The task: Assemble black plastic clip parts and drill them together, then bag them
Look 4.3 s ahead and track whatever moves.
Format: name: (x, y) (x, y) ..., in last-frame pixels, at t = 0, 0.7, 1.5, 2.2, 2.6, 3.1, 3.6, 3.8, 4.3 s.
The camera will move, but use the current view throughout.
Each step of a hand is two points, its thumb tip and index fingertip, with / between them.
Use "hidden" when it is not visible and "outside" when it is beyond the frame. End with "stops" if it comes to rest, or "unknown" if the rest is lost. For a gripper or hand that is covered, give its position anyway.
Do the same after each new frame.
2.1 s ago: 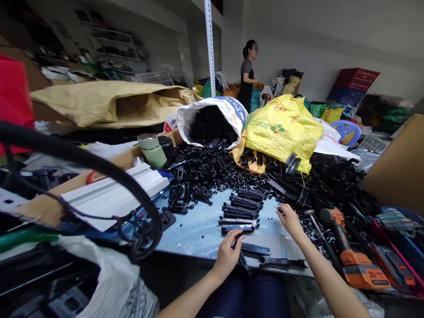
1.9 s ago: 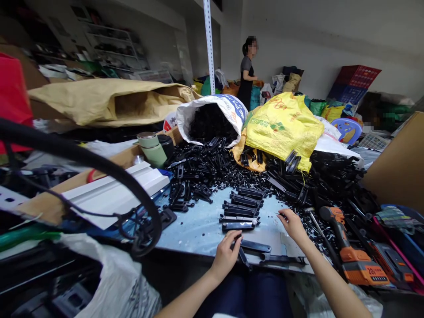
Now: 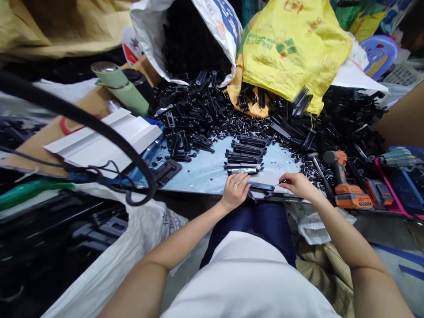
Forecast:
left hand: (250, 184)/(254, 179) (269, 193)/(268, 182) (270, 193)/(266, 183) (250, 191)/(246, 195) (249, 189)/(247, 193) (268, 192)/(261, 186) (259, 184)/(252, 188) (258, 180)/(251, 185) (260, 179)/(253, 186)
right hand: (279, 184)/(278, 183) (273, 184)/(270, 183) (275, 192)/(270, 182) (249, 182)/(240, 175) (248, 187)/(241, 179) (274, 188)/(285, 190) (267, 198)/(278, 197) (263, 200)/(274, 191) (264, 196)/(265, 187)

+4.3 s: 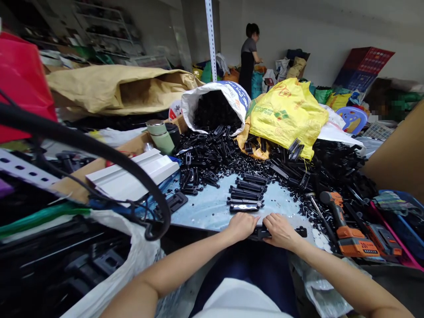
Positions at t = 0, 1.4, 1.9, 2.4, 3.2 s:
orange cordless drill: (344, 225) (344, 225) (344, 225) (344, 222) (359, 222)
flat black plastic strip: (258, 231) (256, 245) (246, 222) stops
left hand: (258, 217)/(252, 224) (260, 260)/(264, 227) (258, 231)/(253, 204) (256, 226)/(254, 203) (256, 227)/(254, 204)
right hand: (262, 237)/(263, 226) (274, 218)/(274, 209) (332, 206)/(338, 209) (329, 207)/(335, 209) (347, 202)/(348, 204)

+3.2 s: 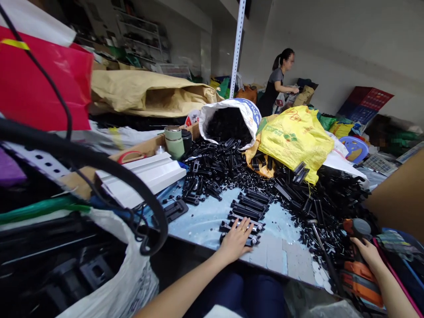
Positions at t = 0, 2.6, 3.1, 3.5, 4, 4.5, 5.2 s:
orange cordless drill: (361, 261) (259, 169) (259, 169) (256, 169) (252, 178) (243, 187) (234, 201)
left hand: (253, 250)/(254, 224) (272, 218)/(264, 202) (272, 218)/(264, 203) (272, 218)/(264, 202) (272, 217)/(265, 201) (268, 234)/(259, 214) (269, 233)/(259, 213)
right hand: (349, 236)/(349, 238) (257, 184)/(259, 180) (256, 185)/(256, 180) (259, 185)/(257, 181) (258, 190)/(258, 189) (251, 200)/(255, 199) (244, 212)/(245, 208)

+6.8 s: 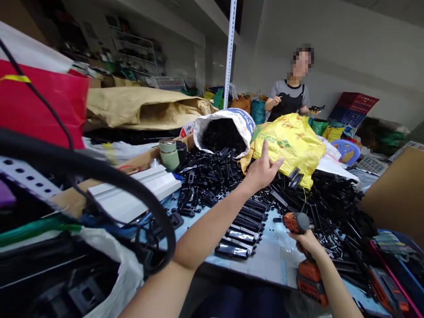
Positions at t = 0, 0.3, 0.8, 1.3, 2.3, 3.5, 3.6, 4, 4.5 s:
orange cordless drill: (305, 253) (306, 256) (310, 248) (304, 235) (291, 208) (290, 213) (290, 213) (288, 213) (287, 226)
left hand: (279, 162)/(266, 142) (266, 204)/(262, 192) (257, 218)/(256, 207) (255, 217)/(255, 206) (258, 212)/(257, 204) (253, 238)/(250, 223) (253, 238)/(250, 223) (254, 246)/(249, 228) (247, 257)/(247, 232)

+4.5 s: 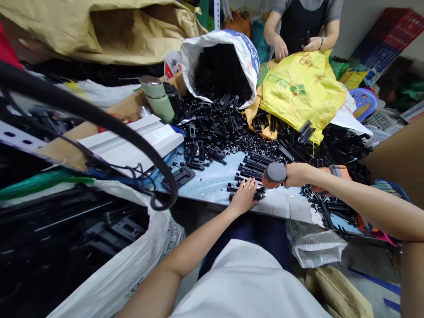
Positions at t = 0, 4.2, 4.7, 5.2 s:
orange cordless drill: (301, 177) (357, 205) (364, 207) (364, 207)
left hand: (259, 199)/(258, 181) (243, 187)/(243, 180) unknown
right hand: (288, 186)/(287, 182) (341, 194)/(352, 198) (276, 185)/(278, 181) (263, 170)/(263, 168)

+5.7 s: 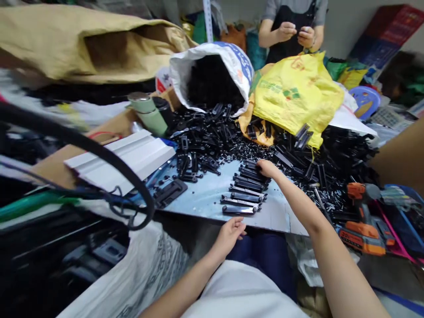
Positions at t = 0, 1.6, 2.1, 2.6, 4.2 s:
bunch of long black plastic clips: (246, 187) (11, 277) hidden hidden hidden
small black plastic clip piece: hidden hidden hidden (211, 175) (273, 2)
left hand: (246, 225)/(243, 222) outside (13, 310)/(0, 299) (216, 177)/(211, 170) (272, 55)/(272, 55)
right hand: (261, 171)/(255, 169) (85, 286)/(96, 262) (115, 279)/(118, 271) (248, 222)/(244, 219) unknown

